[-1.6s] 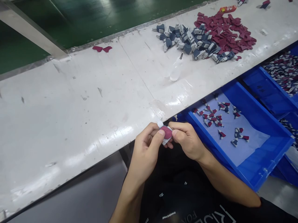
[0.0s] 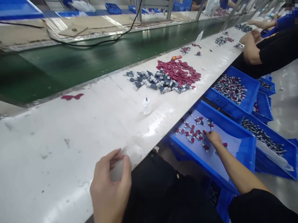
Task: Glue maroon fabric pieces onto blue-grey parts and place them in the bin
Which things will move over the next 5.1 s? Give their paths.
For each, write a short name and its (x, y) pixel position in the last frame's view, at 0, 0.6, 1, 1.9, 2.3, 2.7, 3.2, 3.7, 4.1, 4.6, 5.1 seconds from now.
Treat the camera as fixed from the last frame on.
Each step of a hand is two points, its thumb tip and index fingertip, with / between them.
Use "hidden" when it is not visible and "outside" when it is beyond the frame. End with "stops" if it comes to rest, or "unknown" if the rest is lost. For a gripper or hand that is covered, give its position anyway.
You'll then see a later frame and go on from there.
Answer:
blue-grey plastic part: hidden (161, 89) (146, 134) (118, 162) (114, 160) stops
translucent glue bottle: (147, 107) (147, 107) (147, 107) (136, 127) (124, 125) (116, 139) (113, 143) (115, 142) (117, 138) (119, 137) (117, 145)
left hand: (126, 157)/(120, 152) (126, 158)/(124, 153) (135, 157)/(126, 150) (121, 166)/(113, 168) (117, 164)/(111, 161) stops
right hand: (203, 126)/(206, 125) (164, 92)/(158, 90) (144, 132)/(150, 137) (130, 138)/(133, 124) (113, 130)/(125, 123) (107, 144)/(119, 142) (106, 150)/(116, 147) (107, 148)/(119, 146) (108, 142)/(122, 142) (110, 142)/(124, 140) (110, 152)/(119, 147)

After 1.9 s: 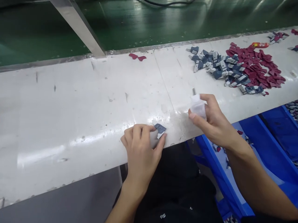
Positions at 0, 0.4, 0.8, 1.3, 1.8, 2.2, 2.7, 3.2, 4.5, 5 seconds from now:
translucent glue bottle: (198, 107) (196, 99) (178, 110) (172, 112) (173, 111) (175, 109) (177, 108) (176, 115) (170, 122) (168, 116)
left hand: (161, 134)/(155, 132) (159, 131)/(156, 126) stops
right hand: (188, 114)/(191, 102) (186, 99)/(190, 98) (170, 110)/(175, 113) (165, 114)/(171, 116) (166, 113)/(173, 117) (168, 108)/(176, 115) (169, 109)/(177, 114) (167, 118)/(177, 118) (161, 128)/(170, 123) (162, 118)/(170, 119)

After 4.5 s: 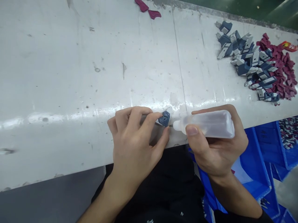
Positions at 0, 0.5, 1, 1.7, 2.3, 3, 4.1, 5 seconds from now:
blue-grey plastic part: (164, 118) (164, 118) (162, 118) (160, 118) (158, 118) (160, 119) (159, 116) (174, 131)
maroon fabric piece: (142, 5) (142, 5) (142, 5) (142, 5) (142, 5) (171, 112) (161, 117) (171, 131)
translucent glue bottle: (206, 125) (200, 114) (223, 92) (226, 87) (220, 88) (213, 89) stops
left hand: (163, 125)/(164, 119) (164, 126)/(161, 118) (161, 124)/(159, 120) (156, 125)/(156, 118) (153, 124)/(156, 120) (160, 123)/(154, 122) (163, 122)/(156, 123) (177, 143)/(169, 124)
right hand: (178, 127)/(194, 122) (181, 112)/(192, 116) (211, 91)/(232, 84) (216, 83)/(220, 78) outside (162, 108)/(170, 111) (153, 112)/(167, 121) (171, 147)/(181, 137)

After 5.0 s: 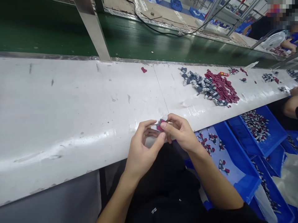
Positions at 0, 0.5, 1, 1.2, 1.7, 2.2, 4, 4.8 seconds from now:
blue-grey plastic part: (161, 125) (166, 131) (167, 132) (168, 132) (170, 132) (178, 137) hidden hidden
maroon fabric piece: (161, 128) (166, 135) (168, 136) (170, 137) (171, 132) (177, 141) hidden hidden
left hand: (163, 131)/(158, 123) (168, 134)/(167, 135) (170, 135)/(167, 136) (171, 135)/(169, 136) (170, 135)/(169, 136) (179, 143)/(176, 139) (167, 127)/(162, 126) (166, 129)/(165, 126)
right hand: (159, 128)/(165, 128) (161, 131)/(170, 135) (167, 130)/(173, 136) (169, 128)/(175, 136) (166, 139)/(170, 147) (177, 132)/(183, 144) (221, 107)/(220, 104) (182, 123)/(182, 122)

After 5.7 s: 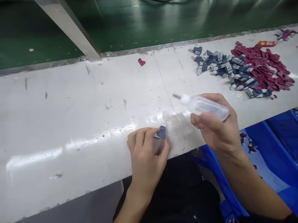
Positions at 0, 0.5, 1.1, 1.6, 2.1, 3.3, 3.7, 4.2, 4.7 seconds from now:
maroon fabric piece: (142, 62) (142, 62) (142, 62) (142, 62) (142, 62) (142, 62) (142, 62) (142, 62) (149, 86)
translucent glue bottle: (206, 108) (190, 118) (185, 119) (187, 115) (193, 123) (209, 86) (203, 100) (194, 99) (194, 99)
left hand: (162, 137)/(161, 131) (162, 136)/(160, 131) (162, 135)/(160, 130) (162, 135)/(160, 130) (162, 135)/(160, 130) (162, 135)/(159, 132) (162, 135)/(158, 133) (160, 136)/(157, 134) (160, 136)/(157, 135)
right hand: (195, 114)/(199, 98) (176, 119)/(181, 120) (171, 120)/(177, 123) (175, 114)/(183, 122) (176, 126)/(183, 126) (200, 94)/(203, 86) (190, 103)/(203, 92) (144, 67)/(142, 65) unknown

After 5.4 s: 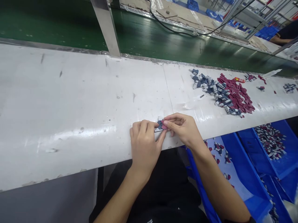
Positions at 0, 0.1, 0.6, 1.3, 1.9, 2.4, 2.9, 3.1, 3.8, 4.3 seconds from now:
blue-grey plastic part: (160, 125) (160, 125) (160, 125) (160, 124) (160, 125) (168, 133) (173, 138) (173, 141) (177, 147) (176, 149)
maroon fabric piece: (164, 125) (164, 125) (161, 124) (160, 123) (161, 123) (167, 135) (171, 142) (171, 144) (177, 152) (175, 155)
left hand: (163, 128)/(159, 128) (163, 128)/(159, 128) (163, 128)/(158, 129) (163, 128)/(158, 129) (162, 128)/(158, 131) (170, 141)/(167, 131) (178, 145)/(171, 144) (178, 146)/(170, 146) (177, 150)/(174, 152) (174, 152)/(174, 154)
right hand: (159, 123)/(163, 122) (158, 123)/(164, 123) (157, 123)/(166, 126) (157, 124)/(167, 125) (154, 125)/(165, 123) (163, 133)/(173, 137) (172, 137)/(174, 142) (172, 140)/(174, 145) (176, 145)/(178, 150) (175, 150)/(177, 156)

